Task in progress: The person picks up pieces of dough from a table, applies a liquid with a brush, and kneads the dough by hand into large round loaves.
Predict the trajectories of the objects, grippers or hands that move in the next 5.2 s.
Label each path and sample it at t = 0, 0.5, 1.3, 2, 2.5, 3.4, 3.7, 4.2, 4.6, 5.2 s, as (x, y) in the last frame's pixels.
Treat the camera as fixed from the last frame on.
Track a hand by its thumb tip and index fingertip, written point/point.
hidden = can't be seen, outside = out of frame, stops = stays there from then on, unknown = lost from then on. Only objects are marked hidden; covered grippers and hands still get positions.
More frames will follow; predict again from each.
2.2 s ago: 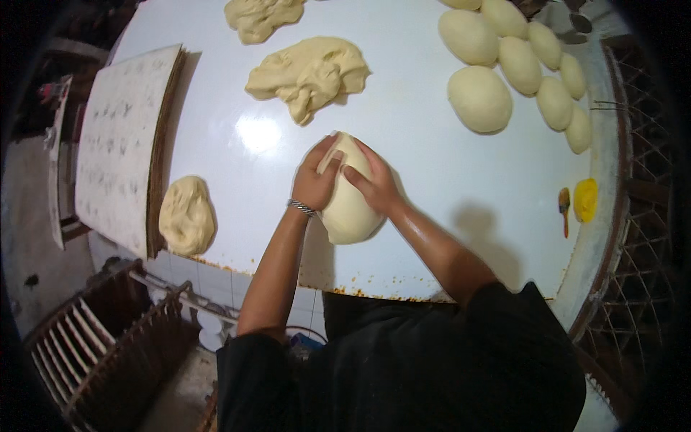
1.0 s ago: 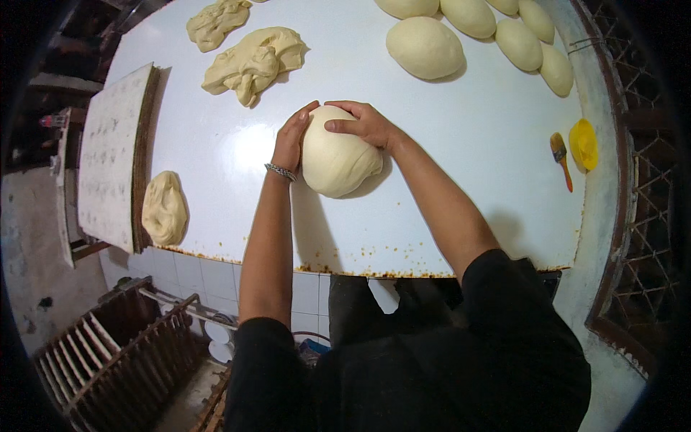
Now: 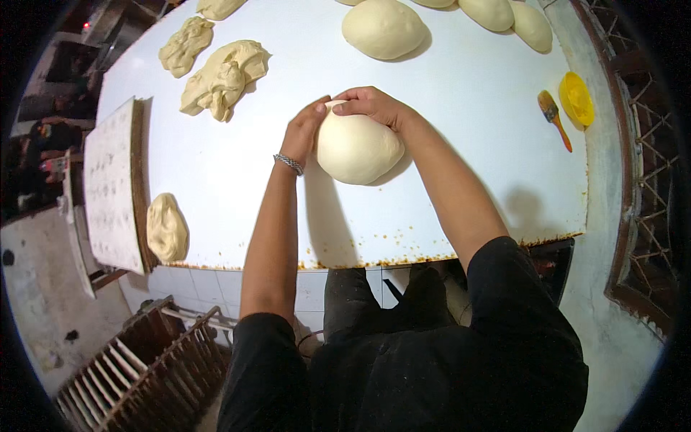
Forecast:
pale dough ball: (357, 145) (394, 197) (396, 225) (366, 212) (494, 80) (456, 33) stops
large pale dough piece: (225, 78) (225, 78) (225, 78) (225, 78) (225, 78) (225, 75) (280, 59) (300, 142) (300, 194) (340, 174)
left hand: (321, 106)/(329, 103) (399, 169)/(391, 158) (410, 204)/(404, 197) (295, 223)/(300, 219) (518, 111)/(462, 71) (197, 91)/(192, 99) (279, 121)/(282, 87) (250, 119)/(264, 118) (337, 259)/(310, 246) (298, 230)/(284, 212)
right hand: (331, 114)/(332, 110) (429, 242)/(438, 219) (444, 224)/(440, 207) (361, 197)/(362, 171) (545, 90)/(526, 34) (477, 103)/(478, 99) (382, 88)/(355, 100) (310, 107)/(324, 83) (338, 208)/(347, 208) (348, 133)/(352, 112)

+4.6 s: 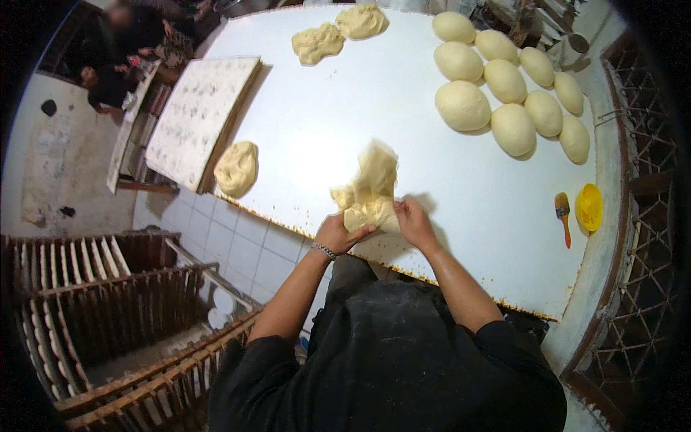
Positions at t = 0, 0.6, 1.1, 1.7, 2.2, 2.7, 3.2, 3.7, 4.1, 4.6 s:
large pale dough piece: (369, 192) (396, 195) (353, 165) (362, 180) (340, 142) (374, 178) (348, 134) (363, 211) (366, 179) (337, 182)
left hand: (375, 244)/(357, 231) (353, 217)/(345, 202) (362, 199)/(352, 190) (334, 222)/(315, 211) (353, 183)/(338, 166) (306, 189)/(282, 169) (315, 126)/(327, 126) (350, 209)/(330, 204) (367, 161)/(371, 140) (324, 169)/(311, 161)
right hand: (391, 211)/(394, 217) (414, 170)/(422, 157) (356, 210)/(362, 186) (375, 148)/(380, 133) (347, 188)/(344, 148) (396, 133)/(407, 137) (322, 129)/(335, 116) (364, 212)/(370, 194) (372, 172)/(388, 162) (323, 155)/(325, 158)

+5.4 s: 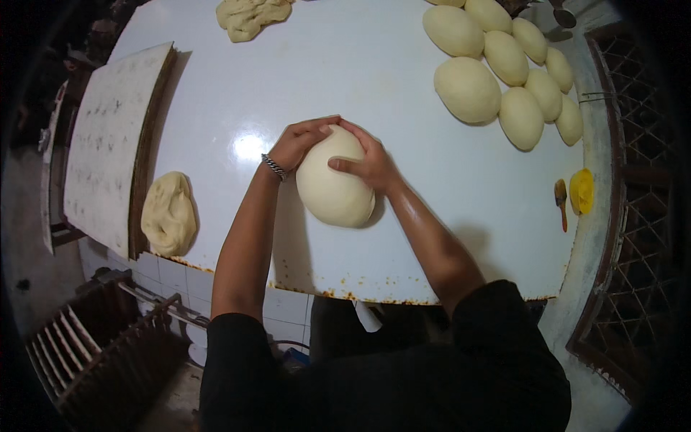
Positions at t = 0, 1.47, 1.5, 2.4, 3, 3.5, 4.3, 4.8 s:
large pale dough piece: (336, 178) (395, 249) (391, 245) (383, 252) (309, 244) (527, 219) (546, 137) (546, 134)
left hand: (330, 139)/(340, 127) (416, 235)/(405, 220) (417, 233)/(405, 218) (401, 227)/(404, 213) (235, 232)/(240, 220) (533, 192)/(501, 160) (267, 141)/(252, 134) outside
right hand: (328, 169)/(338, 130) (422, 265)/(434, 250) (412, 270)/(428, 257) (406, 277)/(417, 264) (300, 231)/(292, 221) (572, 259)/(601, 183) (560, 141)/(571, 142) (465, 206)/(465, 201)

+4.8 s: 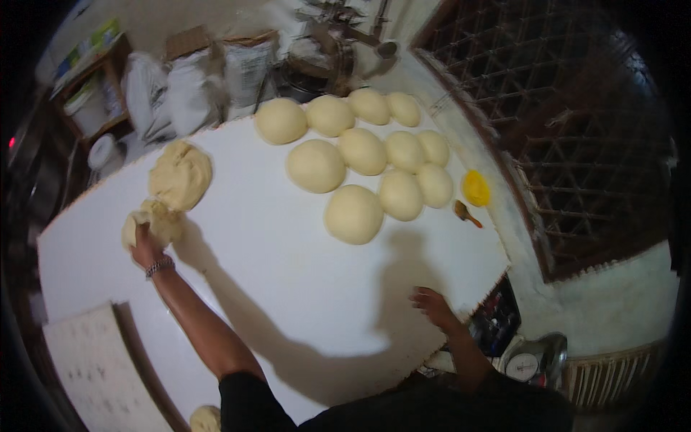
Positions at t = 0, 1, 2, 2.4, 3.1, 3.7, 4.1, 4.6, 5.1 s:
pale dough piece: (153, 226) (405, 341) (359, 328) (352, 365) (346, 312) (368, 363) (345, 326) (344, 364) (359, 332)
left hand: (143, 222)/(143, 219) (439, 349)/(415, 356) (360, 338)/(342, 330) (375, 381)/(358, 385) (310, 305)/(305, 296) (384, 376)/(363, 377) (350, 308)/(330, 285) (331, 388)/(320, 380) (341, 299)/(324, 284)
right hand: (415, 295)/(411, 289) (444, 342)/(403, 293) (367, 348)/(344, 316) (384, 377)/(372, 359) (308, 309)/(301, 301) (384, 375)/(380, 355) (363, 307)/(354, 290) (307, 371)/(302, 366) (383, 330)/(379, 309)

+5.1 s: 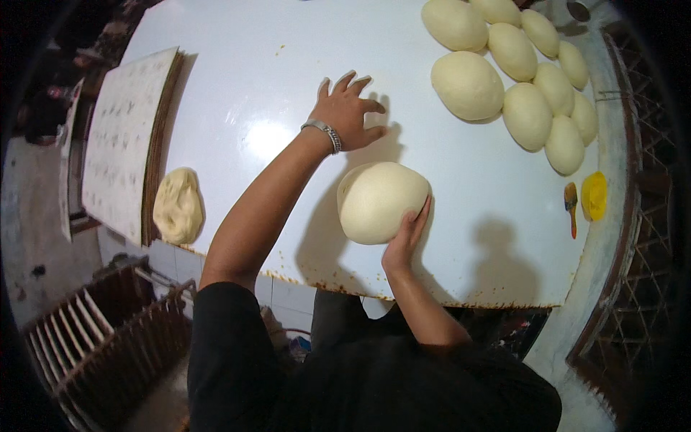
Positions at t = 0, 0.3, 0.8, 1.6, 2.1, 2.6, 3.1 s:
pale dough piece: (382, 202) (371, 175) (391, 250) (412, 262) (422, 221) (427, 245) (332, 278)
left hand: (385, 135)/(380, 112) (358, 139)/(363, 126) (383, 221)/(368, 209) (408, 243)/(395, 232) (428, 184)/(424, 180) (448, 197)/(442, 182) (278, 316)/(273, 280)
right hand: (406, 211)/(422, 195) (367, 151)/(369, 127) (418, 278)/(425, 252) (449, 251)/(450, 232) (428, 205)/(427, 181) (463, 269)/(469, 249) (348, 250)/(326, 251)

